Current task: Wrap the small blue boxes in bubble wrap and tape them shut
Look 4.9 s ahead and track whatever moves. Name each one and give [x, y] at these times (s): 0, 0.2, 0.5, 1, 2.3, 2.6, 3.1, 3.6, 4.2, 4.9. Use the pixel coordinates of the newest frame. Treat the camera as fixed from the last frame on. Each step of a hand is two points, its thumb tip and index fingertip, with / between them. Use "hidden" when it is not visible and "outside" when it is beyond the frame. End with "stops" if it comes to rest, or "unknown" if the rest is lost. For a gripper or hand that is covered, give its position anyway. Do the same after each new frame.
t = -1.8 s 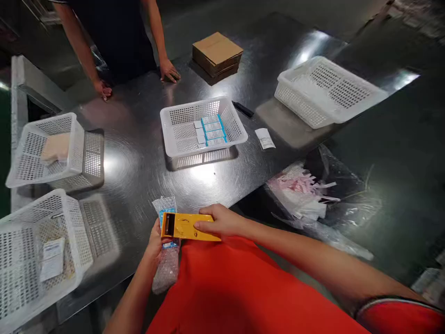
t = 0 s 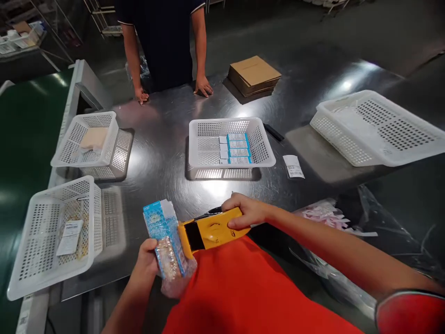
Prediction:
yellow tape dispenser: [214, 230] [212, 230] [208, 230] [213, 227] [206, 216] [250, 210] [312, 202] [317, 191] [325, 176] [325, 176]
small blue box in bubble wrap: [164, 240] [168, 235] [166, 232] [161, 239] [179, 214] [165, 217] [153, 207] [166, 189] [170, 180] [169, 185]
bubble wrap sheet: [178, 280] [181, 275] [179, 274] [174, 277] [181, 256] [174, 253] [173, 245] [172, 234] [174, 232] [175, 213]
left hand: [157, 238]/[165, 227] [161, 230]/[164, 226] [162, 228]/[163, 224] [157, 239]/[155, 228] [190, 217]/[176, 208] [175, 214]/[169, 205] [162, 203]/[147, 200] [171, 191]/[161, 184] [179, 220]/[170, 212] [185, 210]/[174, 200]
right hand: [228, 227]/[238, 219] [225, 230]/[235, 221] [221, 229]/[231, 222] [228, 227]/[240, 219] [204, 208]/[210, 206] unknown

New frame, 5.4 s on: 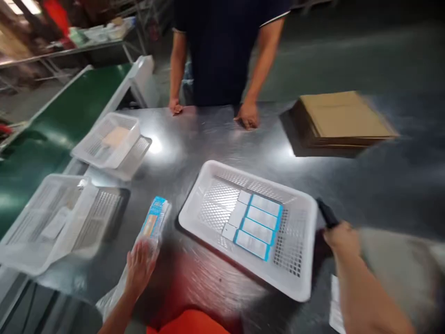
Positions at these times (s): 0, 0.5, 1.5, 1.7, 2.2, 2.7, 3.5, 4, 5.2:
small blue box in bubble wrap: [154, 221] [154, 221] [154, 221] [154, 221] [154, 221] [160, 203] [185, 173] stops
bubble wrap sheet: [129, 278] [131, 284] [131, 300] [130, 302] [137, 296] [129, 311] [127, 307] [125, 302] [89, 301]
black utility knife: [328, 215] [269, 233] [223, 256] [214, 260] hidden hidden [208, 271] stops
left hand: [152, 257]/[149, 243] [150, 259]/[148, 243] [155, 256]/[148, 241] [153, 258]/[148, 243] [144, 248]/[144, 248] [116, 302]/[120, 309] unknown
right hand: [310, 216]/[308, 215] [248, 259]/[240, 242] unknown

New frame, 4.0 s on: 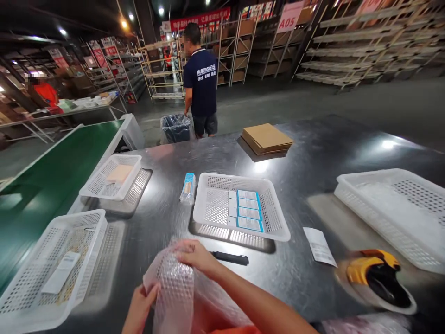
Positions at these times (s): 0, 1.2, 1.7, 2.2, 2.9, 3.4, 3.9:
bubble wrap sheet: [174, 288] [140, 300] [150, 299] [159, 298] [158, 283] [156, 285] [153, 283]
left hand: [158, 278]/[160, 283] [112, 263]/[105, 281] unknown
right hand: [175, 254]/[175, 250] [172, 268]/[177, 275] unknown

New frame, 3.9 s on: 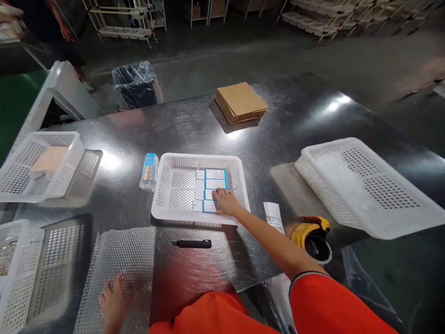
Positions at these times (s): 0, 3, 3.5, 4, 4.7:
bubble wrap sheet: [120, 276] hidden [124, 262] [122, 272] [118, 290]
small blue boxes: [213, 201] [214, 195] [212, 196] [212, 193] [127, 275]
right hand: [217, 212]/[212, 193] [221, 205]/[215, 185] [217, 202]/[214, 192] [214, 198]/[217, 191] [138, 254]/[132, 256]

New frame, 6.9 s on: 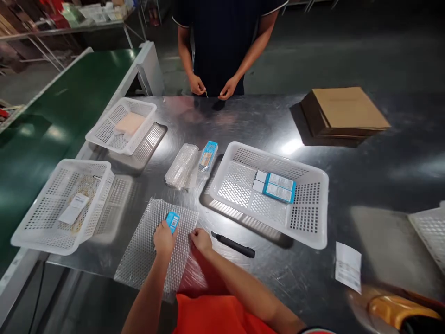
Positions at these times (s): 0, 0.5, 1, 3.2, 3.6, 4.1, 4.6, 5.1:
bubble wrap sheet: [156, 246] [156, 246] [156, 246] [156, 247] [157, 249] [157, 248] [156, 262] [158, 261]
small blue boxes: [171, 223] [170, 221] [170, 222] [175, 225] [171, 234] [169, 238] [169, 239] [171, 233]
left hand: [174, 225]/[166, 225] [176, 224]/[166, 222] [176, 224]/[163, 216] [174, 240]/[171, 220] [174, 240]/[169, 223] [154, 224]/[147, 215] [160, 229]/[163, 233] [169, 236]/[166, 231]
right hand: [192, 233]/[191, 239] [189, 232]/[192, 239] [188, 232]/[191, 240] [177, 231]/[175, 237] [174, 230]/[170, 229] [174, 229]/[171, 229] [172, 229]/[172, 228] [174, 229]/[168, 226]

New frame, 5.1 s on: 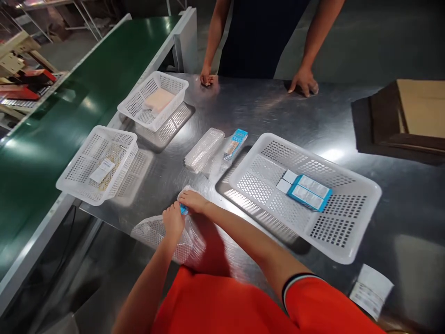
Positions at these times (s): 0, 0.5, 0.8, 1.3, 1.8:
bubble wrap sheet: [167, 232] [166, 228] [164, 221] [161, 220] [160, 224]
left hand: [181, 213]/[179, 208] [185, 223]/[177, 214] [174, 244]/[176, 239] [158, 244]/[161, 244] [132, 261]/[137, 259]

